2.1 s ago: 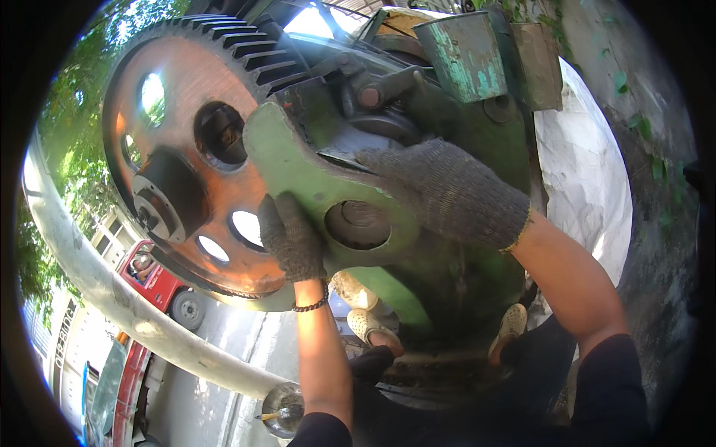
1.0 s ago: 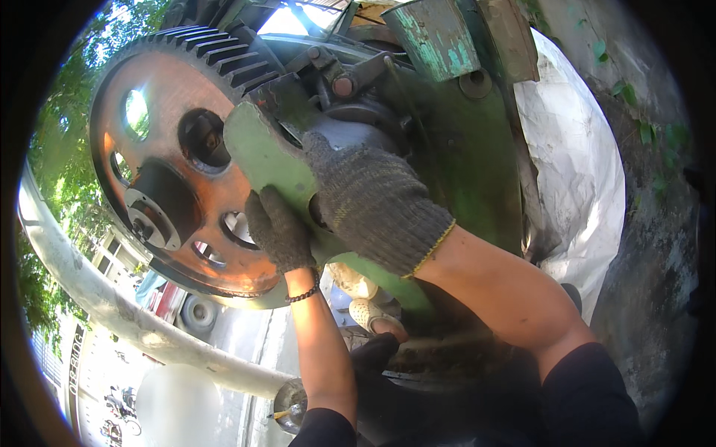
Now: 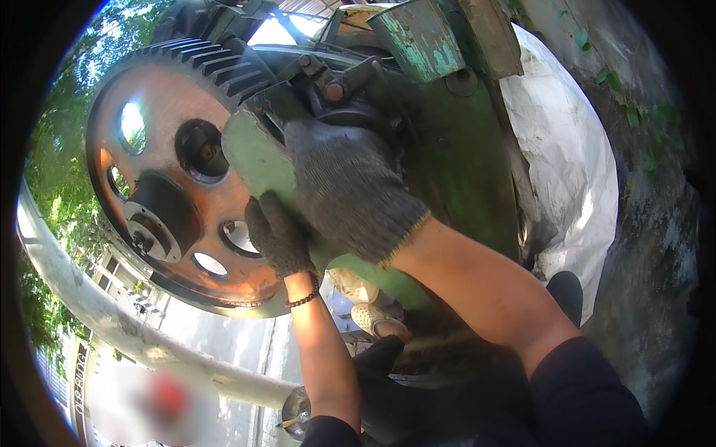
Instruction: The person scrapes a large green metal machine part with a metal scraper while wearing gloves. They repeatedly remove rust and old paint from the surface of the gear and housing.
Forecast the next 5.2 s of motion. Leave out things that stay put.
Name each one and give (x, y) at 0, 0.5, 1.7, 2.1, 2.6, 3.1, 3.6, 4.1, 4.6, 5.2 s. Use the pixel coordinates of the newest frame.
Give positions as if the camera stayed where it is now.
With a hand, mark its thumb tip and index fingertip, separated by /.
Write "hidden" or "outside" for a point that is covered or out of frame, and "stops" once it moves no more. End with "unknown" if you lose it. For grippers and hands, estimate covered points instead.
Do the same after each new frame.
flat metal scraper: (275, 124) (279, 107) (351, 145) (361, 149) (335, 138) (346, 148) (401, 173) (369, 162) (368, 157) (363, 152)
left hand: (266, 196)/(267, 194) (267, 200)/(262, 194) (261, 204)/(258, 200) stops
right hand: (299, 167)/(300, 144) (306, 167)/(299, 132) (399, 153)/(378, 141) (395, 151)/(371, 140) (383, 150)/(350, 135) (387, 159)/(367, 146) (439, 190)/(416, 166) (413, 182)/(389, 160) (409, 176)/(388, 159) (401, 156)/(385, 149)

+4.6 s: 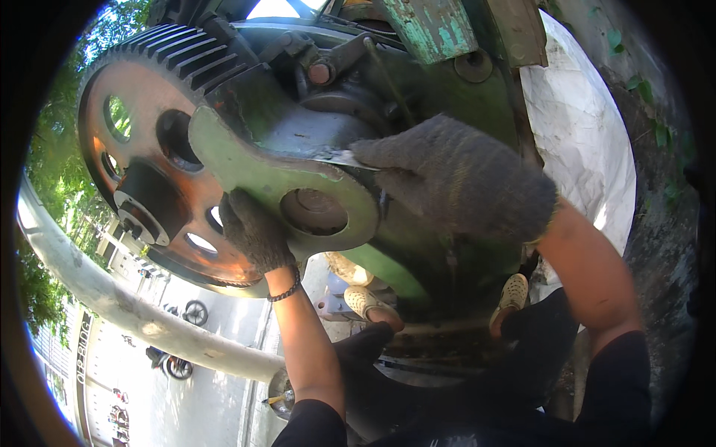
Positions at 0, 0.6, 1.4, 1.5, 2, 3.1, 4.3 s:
flat metal scraper: (342, 158) (340, 150) (389, 225) (386, 220) (393, 216) (374, 200) (376, 180)
right hand: (390, 182)/(367, 160) (384, 156)/(367, 147) (419, 268)/(404, 230) (414, 268)/(401, 228) (428, 263)/(413, 225) (407, 269)/(390, 225) (409, 222)/(397, 193)

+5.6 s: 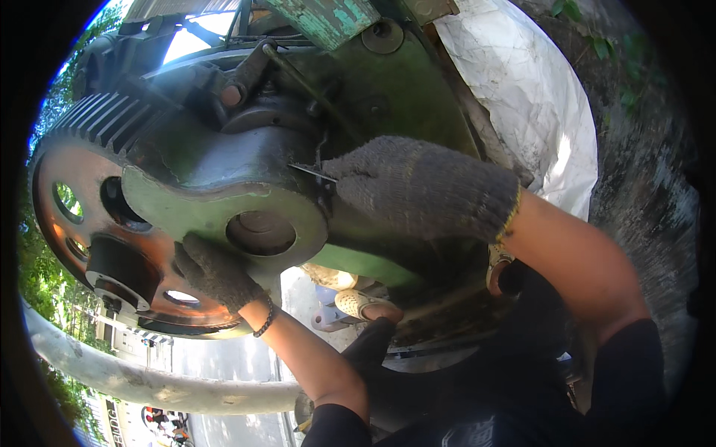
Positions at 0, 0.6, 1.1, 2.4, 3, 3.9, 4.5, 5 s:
flat metal scraper: (314, 171) (320, 159) (303, 143) (255, 137) (240, 141) (253, 145) (225, 149) (202, 136)
left hand: (192, 239)/(185, 236) (191, 244)/(183, 243) (192, 247)/(181, 251) (204, 252)/(184, 251) (202, 251)/(184, 248) (194, 248)/(191, 245) stops
right hand: (360, 200)/(336, 180) (352, 178)/(326, 159) (345, 146)/(319, 136) (283, 132)/(259, 134) (266, 138)/(244, 139) (289, 133)/(260, 134) (253, 153)/(231, 147) (235, 148)/(230, 138)

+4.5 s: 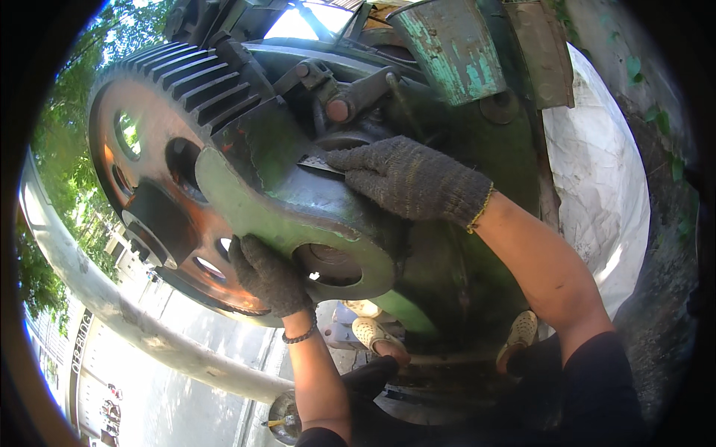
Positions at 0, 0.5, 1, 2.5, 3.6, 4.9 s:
flat metal scraper: (321, 164) (299, 138) (287, 122) (295, 105) (395, 163) (327, 151)
left hand: (250, 241)/(244, 235) (248, 243)/(243, 235) (252, 240)/(242, 232) (260, 231)/(258, 221) (253, 240)/(248, 229) (248, 243)/(235, 238)
right hand: (350, 182)/(327, 164) (331, 166)/(327, 152) (312, 164)/(300, 146) (313, 168)/(313, 155) (426, 178)/(399, 164) (354, 166)/(323, 153)

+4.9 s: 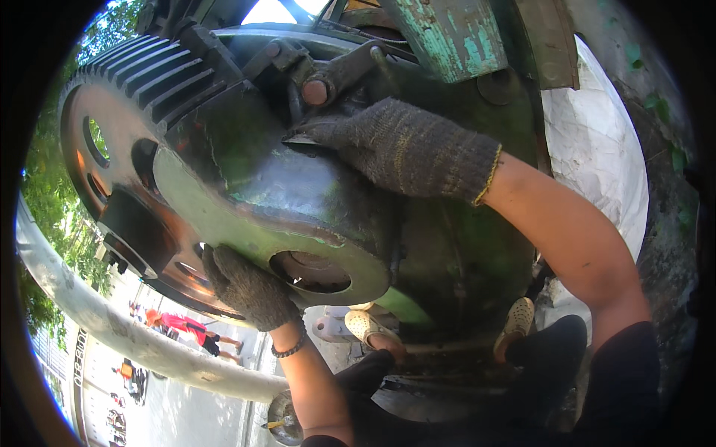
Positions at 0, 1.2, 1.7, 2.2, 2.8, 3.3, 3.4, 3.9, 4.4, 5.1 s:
flat metal scraper: (304, 140) (318, 152) (287, 129) (365, 153) (443, 184) (415, 195) (412, 196) (403, 188) (395, 176) (390, 219)
right hand: (337, 155)/(300, 142) (353, 168)/(326, 150) (317, 152)/(299, 135) (372, 122)/(343, 121) (482, 211)/(457, 182) (462, 232)/(426, 194) (458, 235)/(425, 196) (452, 218)/(413, 182) (443, 202)/(401, 171) (450, 241)/(411, 209)

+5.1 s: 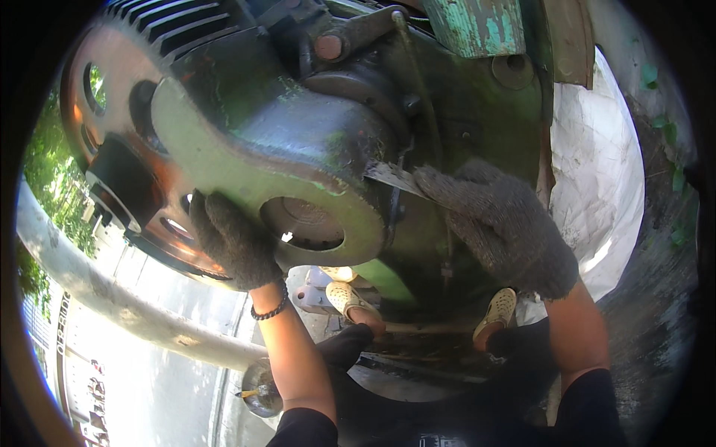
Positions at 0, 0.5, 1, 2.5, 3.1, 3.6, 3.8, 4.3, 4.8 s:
flat metal scraper: (395, 178) (327, 150) (253, 149) (420, 254) (412, 259) (426, 209) (446, 198) (436, 143) (424, 144)
left hand: (219, 201)/(202, 193) (223, 194)/(215, 183) (220, 191)/(215, 181) (219, 201)/(205, 191) (234, 192)/(212, 179) (239, 187)/(222, 175) (241, 188)/(222, 176) (227, 200)/(212, 189) (218, 205)/(204, 195)
right hand: (453, 209)/(418, 169) (416, 173)/(361, 146) (328, 179)/(270, 144) (454, 306)/(445, 266) (433, 351)/(424, 314) (452, 297)/(460, 252) (471, 245)/(474, 198) (469, 163)/(441, 145) (463, 128)/(436, 124)

